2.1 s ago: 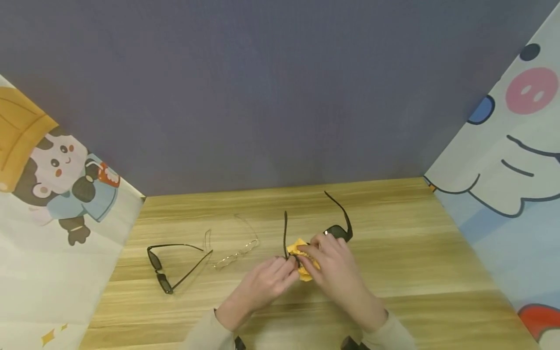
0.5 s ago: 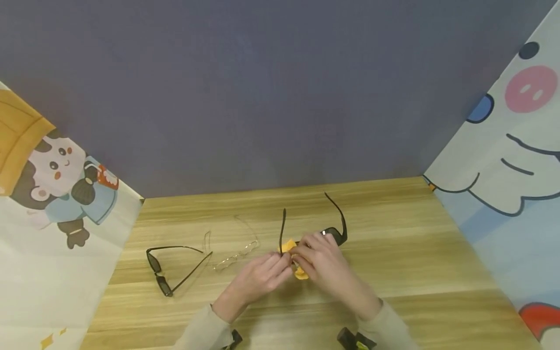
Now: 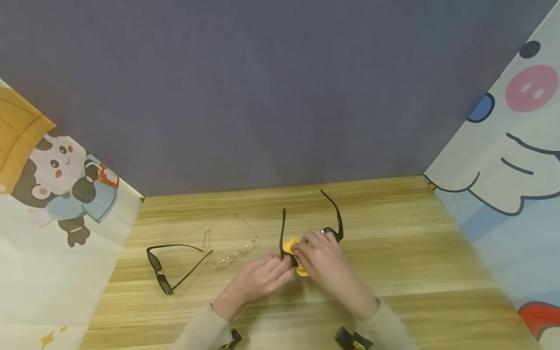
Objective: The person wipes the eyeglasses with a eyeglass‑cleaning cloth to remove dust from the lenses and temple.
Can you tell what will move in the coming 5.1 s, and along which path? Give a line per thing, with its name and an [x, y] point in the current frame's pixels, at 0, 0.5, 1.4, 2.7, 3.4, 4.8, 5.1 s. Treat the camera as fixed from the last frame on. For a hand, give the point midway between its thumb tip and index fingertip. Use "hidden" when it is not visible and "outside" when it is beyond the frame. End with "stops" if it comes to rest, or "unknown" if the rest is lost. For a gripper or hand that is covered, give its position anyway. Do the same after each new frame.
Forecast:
yellow cleaning cloth: [297, 256] [296, 258] [294, 259] [314, 249] [324, 241] [317, 246] [321, 242]
right hand: [296, 256] [295, 258] [291, 258] [315, 247] [328, 239] [321, 242] [326, 239]

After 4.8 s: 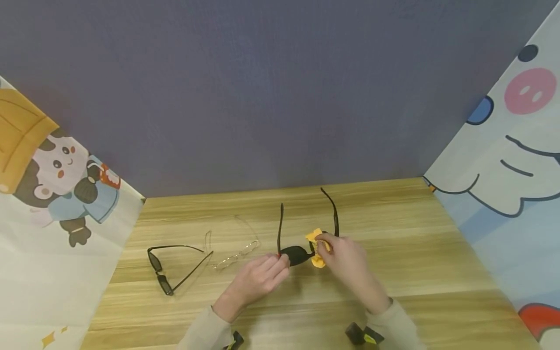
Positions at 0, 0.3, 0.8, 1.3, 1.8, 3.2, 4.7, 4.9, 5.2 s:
black sunglasses with orange mirrored lenses: [309, 249] [309, 249] [308, 249] [306, 249] [304, 248] [280, 210] [282, 215] stops
yellow cleaning cloth: [318, 247] [322, 243] [315, 247] [320, 242] [313, 244] [315, 235] [306, 233] [300, 242] [297, 248]
left hand: [287, 266] [289, 267] [288, 267] [287, 267] [283, 266] [278, 249] [286, 256] stops
right hand: [321, 243] [327, 240] [318, 243] [324, 238] [314, 240] [322, 237] [309, 241] [301, 247] [294, 252]

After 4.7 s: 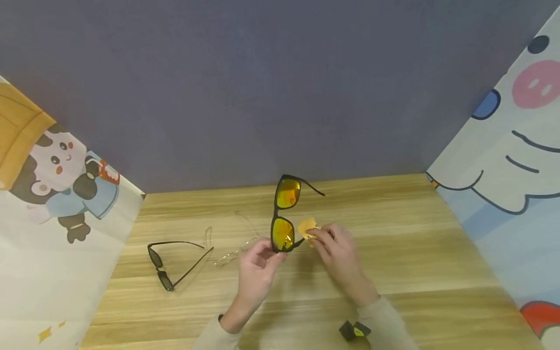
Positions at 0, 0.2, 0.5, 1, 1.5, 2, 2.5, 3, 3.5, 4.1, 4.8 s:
black sunglasses with orange mirrored lenses: [283, 212] [282, 211] [284, 214] [272, 210] [274, 212] [279, 213] [279, 214] [270, 212] [263, 212] [267, 216] [291, 231]
yellow cleaning cloth: [307, 230] [301, 239] [298, 246] [308, 228] [300, 239] [296, 241] [295, 243] [304, 237] [318, 230] [324, 202] [315, 201]
left hand: [287, 254] [287, 253] [288, 254] [279, 253] [281, 255] [288, 255] [287, 258] [278, 256] [270, 255] [273, 260] [289, 273]
right hand: [311, 238] [302, 245] [296, 250] [311, 238] [301, 247] [295, 251] [296, 254] [305, 248] [319, 236] [329, 207] [317, 201]

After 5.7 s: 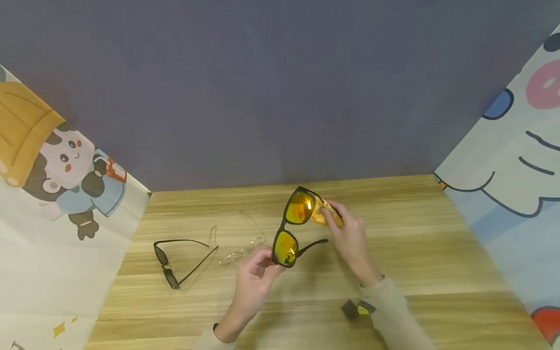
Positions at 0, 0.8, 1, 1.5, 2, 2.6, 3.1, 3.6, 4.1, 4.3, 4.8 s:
black sunglasses with orange mirrored lenses: [290, 227] [302, 230] [300, 228] [288, 223] [291, 224] [300, 228] [290, 223] [285, 220] [291, 221] [293, 219] [303, 223]
yellow cleaning cloth: [325, 212] [324, 204] [324, 204] [323, 213] [322, 214] [324, 205] [321, 211] [326, 223] [335, 240] [339, 244] [351, 251]
left hand: [289, 265] [297, 270] [295, 269] [287, 263] [288, 265] [294, 268] [285, 262] [282, 258] [289, 256] [292, 253] [295, 251]
right hand: [326, 208] [328, 207] [327, 207] [326, 211] [325, 212] [326, 208] [325, 210] [331, 220] [338, 238] [342, 242] [356, 248]

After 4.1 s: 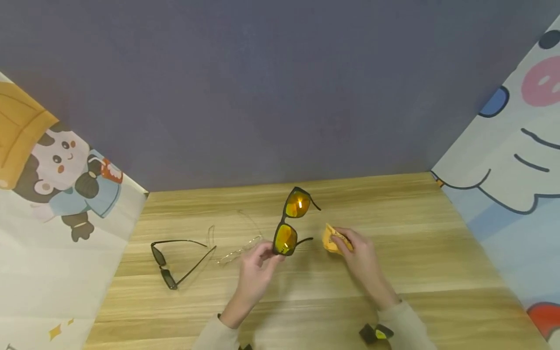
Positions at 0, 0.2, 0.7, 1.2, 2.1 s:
black sunglasses with orange mirrored lenses: [289, 221] [291, 219] [301, 222] [314, 236] [312, 243]
yellow cleaning cloth: [333, 239] [337, 243] [349, 249] stops
right hand: [336, 237] [340, 241] [354, 247] stops

